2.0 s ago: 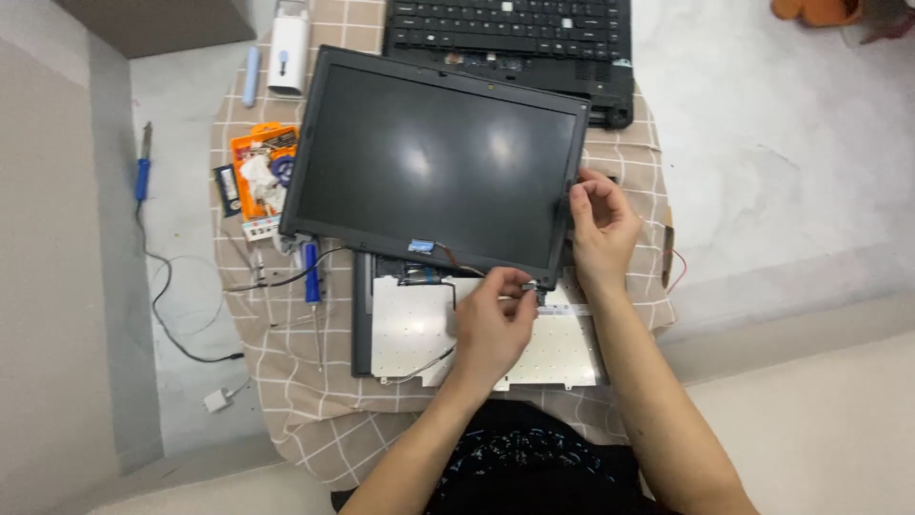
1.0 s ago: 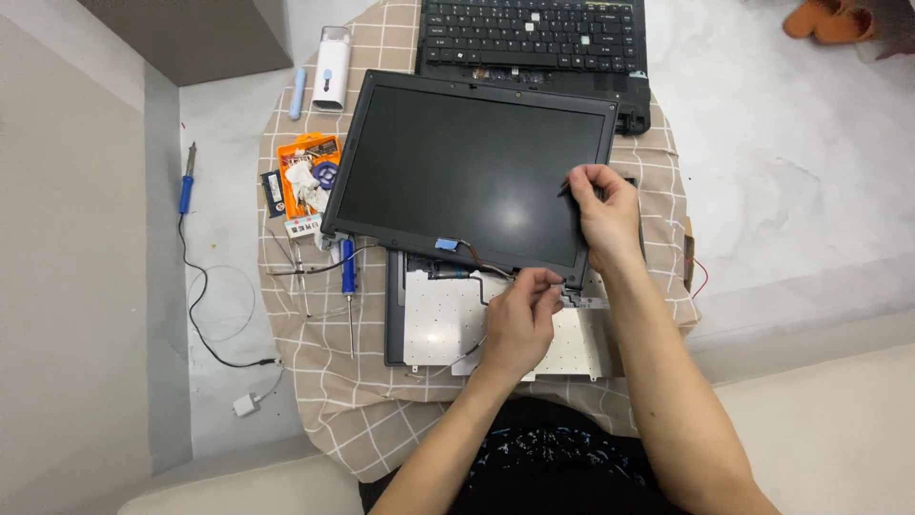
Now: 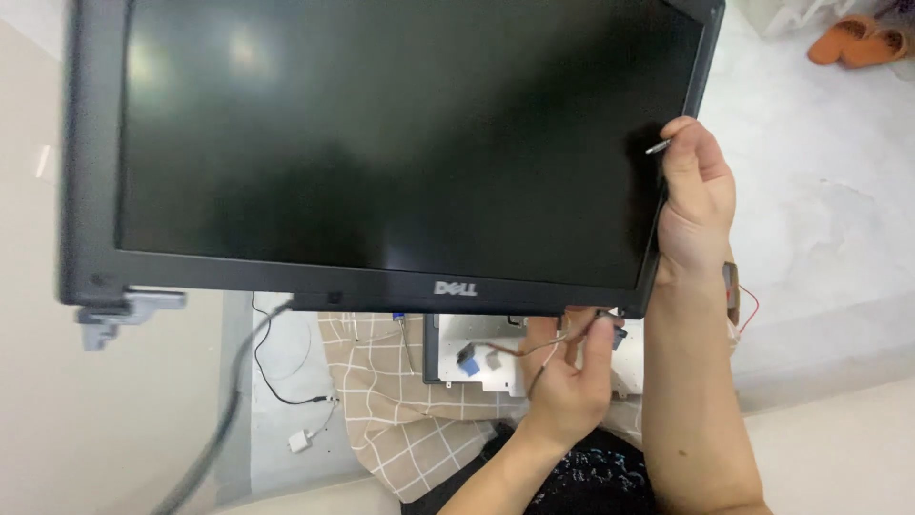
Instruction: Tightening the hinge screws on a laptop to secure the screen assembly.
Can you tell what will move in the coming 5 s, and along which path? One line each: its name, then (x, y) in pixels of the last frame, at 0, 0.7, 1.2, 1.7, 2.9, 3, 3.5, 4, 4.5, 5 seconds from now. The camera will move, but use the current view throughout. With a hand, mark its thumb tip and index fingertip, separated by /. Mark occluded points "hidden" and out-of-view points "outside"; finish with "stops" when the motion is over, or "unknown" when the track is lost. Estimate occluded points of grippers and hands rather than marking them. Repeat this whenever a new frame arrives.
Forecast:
Dell laptop screen assembly: (400, 114) (567, 146) (580, 177) (575, 163) (589, 139) (594, 138) (593, 122) (561, 116) (530, 126) (491, 126)
gray hinge barrel piece: (615, 328) (620, 379) (634, 409) (615, 390) (613, 389) (613, 387) (641, 373) (681, 311) (719, 251) (713, 260)
metal hinge bracket with pin: (659, 146) (750, 193) (842, 229) (813, 221) (792, 212) (784, 217) (773, 243) (712, 264) (708, 265) (673, 239)
left hand: (604, 323)/(614, 289) (631, 394)/(629, 363) (630, 431)/(562, 374) (629, 410)/(589, 373) (634, 409)/(582, 381) (633, 404)/(593, 382) (632, 354)/(643, 337) (688, 234)/(728, 213) (716, 249)/(733, 214) (659, 222)/(686, 161)
right hand: (685, 129)/(667, 136) (795, 188)/(757, 181) (909, 237)/(858, 218) (869, 233)/(826, 215) (846, 221)/(819, 209) (840, 224)/(807, 216) (823, 258)/(803, 243) (717, 270)/(693, 255) (744, 281)/(704, 225) (725, 273)/(687, 257)

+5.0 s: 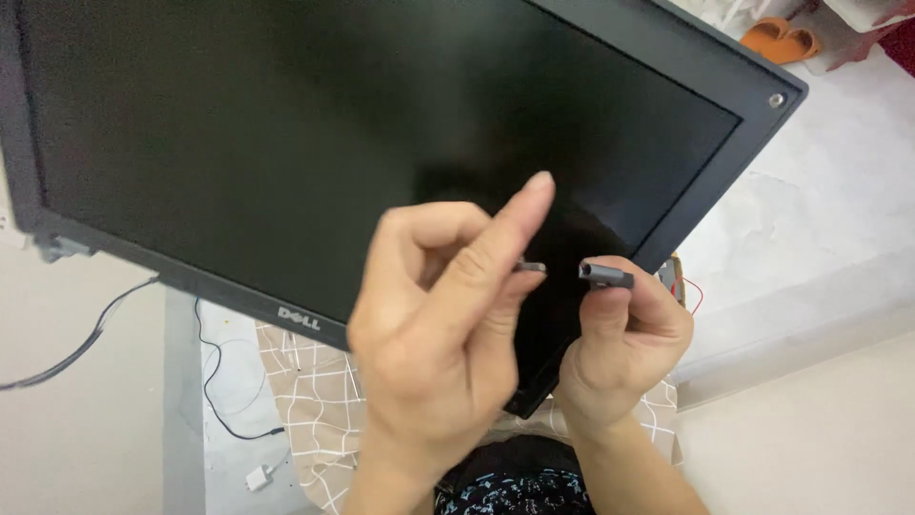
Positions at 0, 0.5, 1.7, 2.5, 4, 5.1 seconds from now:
Dell laptop screen assembly: (372, 150) (359, 164) (412, 173) (379, 174) (357, 210) (404, 227)
gray hinge barrel piece: (605, 275) (599, 294) (607, 314) (588, 307) (544, 277) (522, 274)
metal hinge bracket with pin: (529, 267) hidden (519, 301) (519, 308) (476, 277) (465, 277)
left hand: (520, 249)/(526, 188) (522, 272)/(565, 279) (497, 302)/(465, 284) (475, 304)/(451, 308) (455, 267)/(429, 273) (436, 267)/(435, 282)
right hand: (610, 290)/(587, 271) (609, 299)/(570, 295) (609, 330)/(594, 309) (590, 319)/(571, 301) (550, 291)/(542, 284) (534, 277)/(536, 271)

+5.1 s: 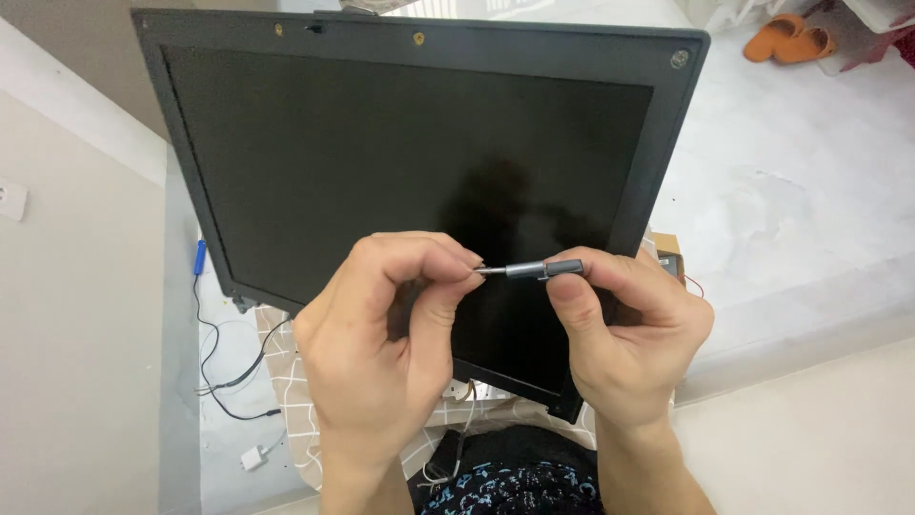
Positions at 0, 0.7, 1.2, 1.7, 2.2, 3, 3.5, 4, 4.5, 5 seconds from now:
Dell laptop screen assembly: (422, 215) (422, 218) (418, 224) (414, 222) (388, 242) (391, 251) (398, 228) (439, 161) (575, 131) (621, 149)
gray hinge barrel piece: (543, 269) (543, 265) (539, 274) (530, 282) (536, 271) (541, 262) (561, 248) (477, 336) (529, 352) (555, 338)
metal hinge bracket with pin: (490, 270) (473, 269) (492, 276) (480, 272) (500, 285) (506, 282) (526, 266) (436, 335) (545, 375) (572, 360)
left hand: (460, 259)/(460, 274) (444, 272)/(438, 272) (483, 276)/(500, 269) (467, 271)/(463, 260) (485, 268)/(491, 255) (533, 331)/(512, 244) (544, 316)/(503, 236) (433, 341)/(451, 320) (530, 366)/(514, 334) (556, 357)/(540, 329)
right hand: (557, 273)/(558, 266) (555, 270)/(563, 264) (532, 277)/(545, 272) (539, 295)/(554, 255) (536, 278)/(544, 263) (546, 267)/(542, 263) (566, 256)/(563, 249) (634, 205)/(647, 180) (736, 199)/(771, 178) (808, 217)/(852, 201)

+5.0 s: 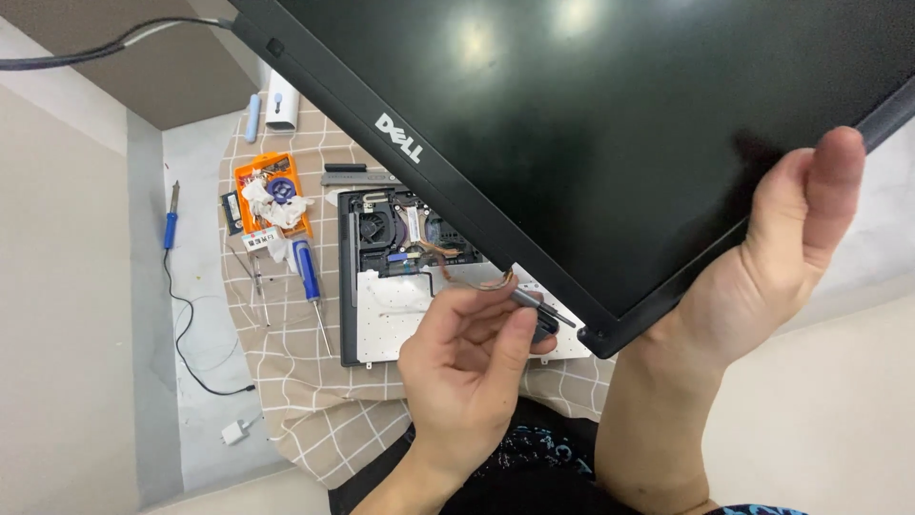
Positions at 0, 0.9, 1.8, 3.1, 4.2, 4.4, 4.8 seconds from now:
Dell laptop screen assembly: (600, 93) (590, 106) (585, 76) (485, 71) (496, 123) (495, 129) (537, 142)
gray hinge barrel piece: (529, 302) (540, 328) (528, 318) (531, 320) (557, 332) (554, 337) (535, 329)
metal hinge bracket with pin: (546, 325) (555, 347) (545, 341) (539, 334) (575, 367) (571, 370) (550, 364)
left hand: (529, 321)/(514, 293) (545, 342)/(533, 324) (528, 322)/(526, 344) (523, 336)/(554, 320) (553, 322)/(599, 372) (541, 334)/(598, 369) (532, 326)/(547, 385)
right hand: (796, 165)/(845, 143) (782, 190)/(827, 174) (799, 179)/(854, 177) (714, 151)/(753, 146) (697, 152)/(617, 144) (701, 155)/(650, 129) (741, 170)/(761, 114)

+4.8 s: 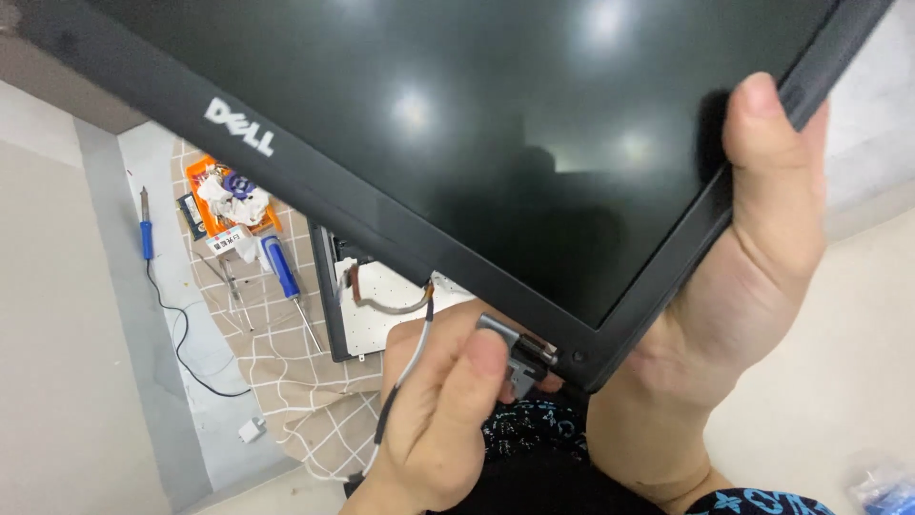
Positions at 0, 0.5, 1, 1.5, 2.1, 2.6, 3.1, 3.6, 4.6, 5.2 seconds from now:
Dell laptop screen assembly: (479, 93) (554, 100) (603, 114) (626, 118) (578, 67) outside outside outside outside (358, 111)
gray hinge barrel piece: (500, 332) (485, 331) (465, 332) (479, 330) (439, 278) (441, 242) (396, 237) (412, 248) (408, 271) hidden
left hand: (491, 336)/(525, 392) (523, 337)/(530, 324) (522, 330)/(520, 338) (542, 337)/(533, 332) (482, 272)/(468, 278) (481, 230)/(472, 233) (432, 219)/(437, 221) (446, 223)/(460, 227) (439, 258)/(460, 248) (283, 209)/(207, 126)
right hand: (743, 95)/(765, 13) (810, 103)/(840, 9) (851, 150)/outside (866, 177)/outside (736, 136)/(900, 52) (671, 99)/(772, 30) (569, 54)/(566, 26) (574, 73)/(557, 72) (714, 55)/(700, 25) (553, 114)/(537, 93)

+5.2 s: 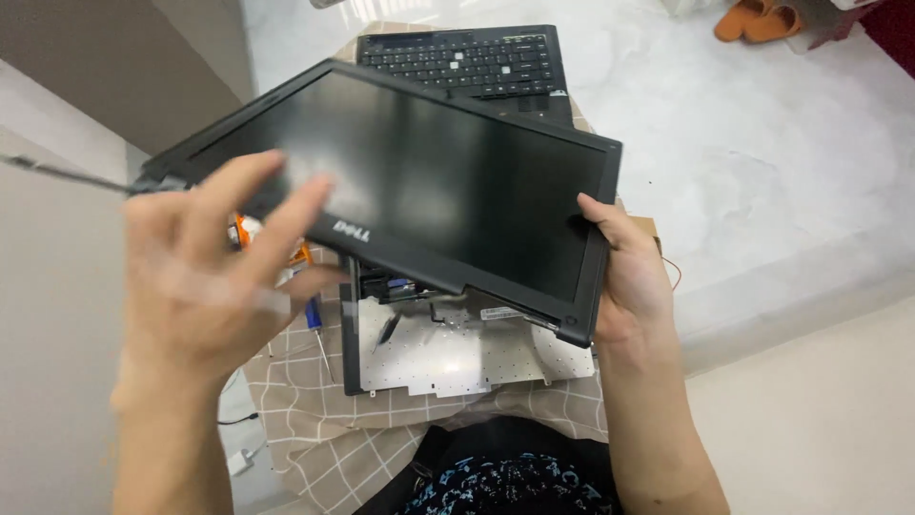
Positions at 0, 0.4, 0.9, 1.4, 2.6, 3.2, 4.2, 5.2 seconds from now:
Dell laptop screen assembly: (422, 179) (406, 213) (514, 210) (523, 201) (473, 328) (502, 330) (506, 331) (500, 336)
gray hinge barrel piece: hidden hidden hidden hidden (300, 430) (355, 437) (311, 444) (341, 394)
left hand: (361, 253)/(322, 187) (342, 233)/(322, 231) (438, 294)/(420, 267) (430, 308)/(420, 263) (363, 401)/(310, 383) (369, 502)/(351, 399) (280, 508)/(421, 353) (289, 381)/(377, 340)
right hand: (581, 197)/(568, 179) (610, 170)/(580, 154) (625, 215)/(651, 174) (661, 192)/(604, 126) (405, 200)/(458, 245) (405, 180)/(463, 224) (407, 178)/(465, 217) (408, 182)/(462, 224)

